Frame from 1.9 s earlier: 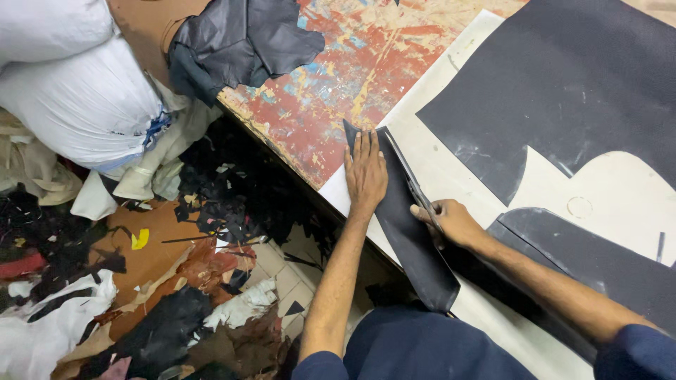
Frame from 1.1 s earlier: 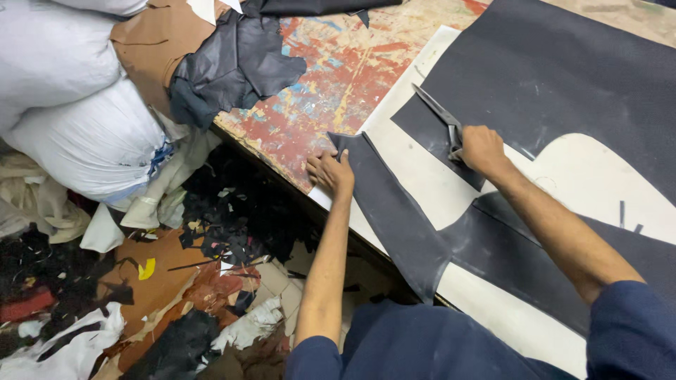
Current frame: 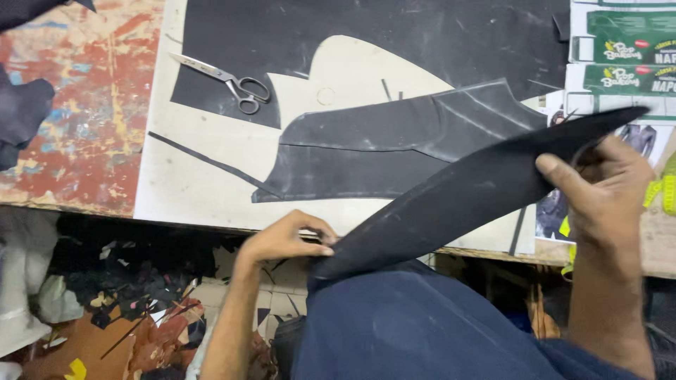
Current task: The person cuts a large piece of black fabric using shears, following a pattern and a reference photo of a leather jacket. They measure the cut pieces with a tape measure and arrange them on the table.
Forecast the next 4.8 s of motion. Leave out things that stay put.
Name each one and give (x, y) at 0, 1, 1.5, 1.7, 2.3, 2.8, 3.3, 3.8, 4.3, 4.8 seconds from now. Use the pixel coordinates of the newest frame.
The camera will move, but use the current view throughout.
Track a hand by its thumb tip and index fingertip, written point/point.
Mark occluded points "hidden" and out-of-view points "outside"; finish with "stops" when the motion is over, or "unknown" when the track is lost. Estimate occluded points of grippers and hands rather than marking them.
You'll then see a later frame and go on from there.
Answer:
long narrow black fabric panel: (465, 195) (396, 217) (387, 209) (382, 209) (372, 213) (368, 207) (370, 208) (374, 209) (391, 207) (386, 210)
left hand: (327, 254)/(333, 242) (294, 201)/(281, 187) (276, 188)/(273, 188) (271, 184)/(267, 184) (268, 187)/(263, 188) (259, 192)/(253, 192) (264, 186)/(258, 188) (265, 186)/(259, 186) (283, 184)/(260, 173) (360, 237)/(354, 216)
right hand: (549, 164)/(560, 148) (488, 220)/(491, 212) (484, 213)/(486, 206) (473, 208)/(476, 204) (469, 228)/(471, 223) (477, 220)/(476, 214) (471, 205)/(474, 205) (474, 203)/(477, 205) (480, 210)/(493, 193) (449, 239)/(447, 228)

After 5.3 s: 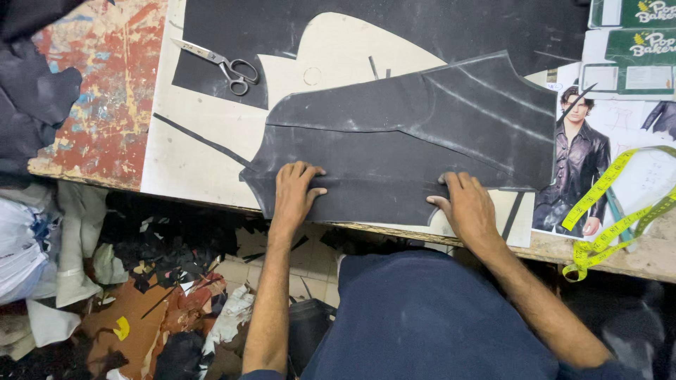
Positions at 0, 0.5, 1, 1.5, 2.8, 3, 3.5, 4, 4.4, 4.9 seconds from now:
black fabric panel with parallel chalk lines: (493, 118) (493, 118) (493, 118) (493, 118) (503, 122) (506, 122) (500, 124) (502, 132) stops
left hand: (326, 191)/(322, 170) (324, 186)/(319, 173) (319, 177)/(314, 173) (332, 180)/(333, 152) (381, 134)/(384, 129) (382, 138)/(390, 130) (389, 145)/(390, 128) (413, 134)/(412, 123) (405, 128)/(409, 116) (403, 133)/(396, 99)
right hand: (430, 200)/(443, 183) (438, 203)/(444, 194) (443, 193)/(448, 189) (442, 195)/(452, 177) (449, 128)/(451, 121) (447, 131)/(450, 120) (431, 147)/(431, 134) (444, 116)/(439, 106) (439, 122)/(435, 105) outside

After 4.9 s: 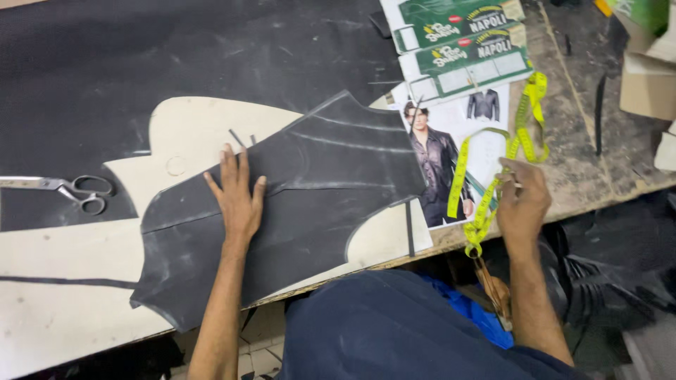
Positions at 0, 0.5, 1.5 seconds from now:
yellow tape measure: (502, 177) (511, 165) (492, 191)
left hand: (266, 177)/(247, 148) (426, 232)/(434, 221) (322, 206)/(325, 200)
right hand: (511, 179)/(503, 160) (478, 201)/(454, 180) (336, 217)/(337, 202)

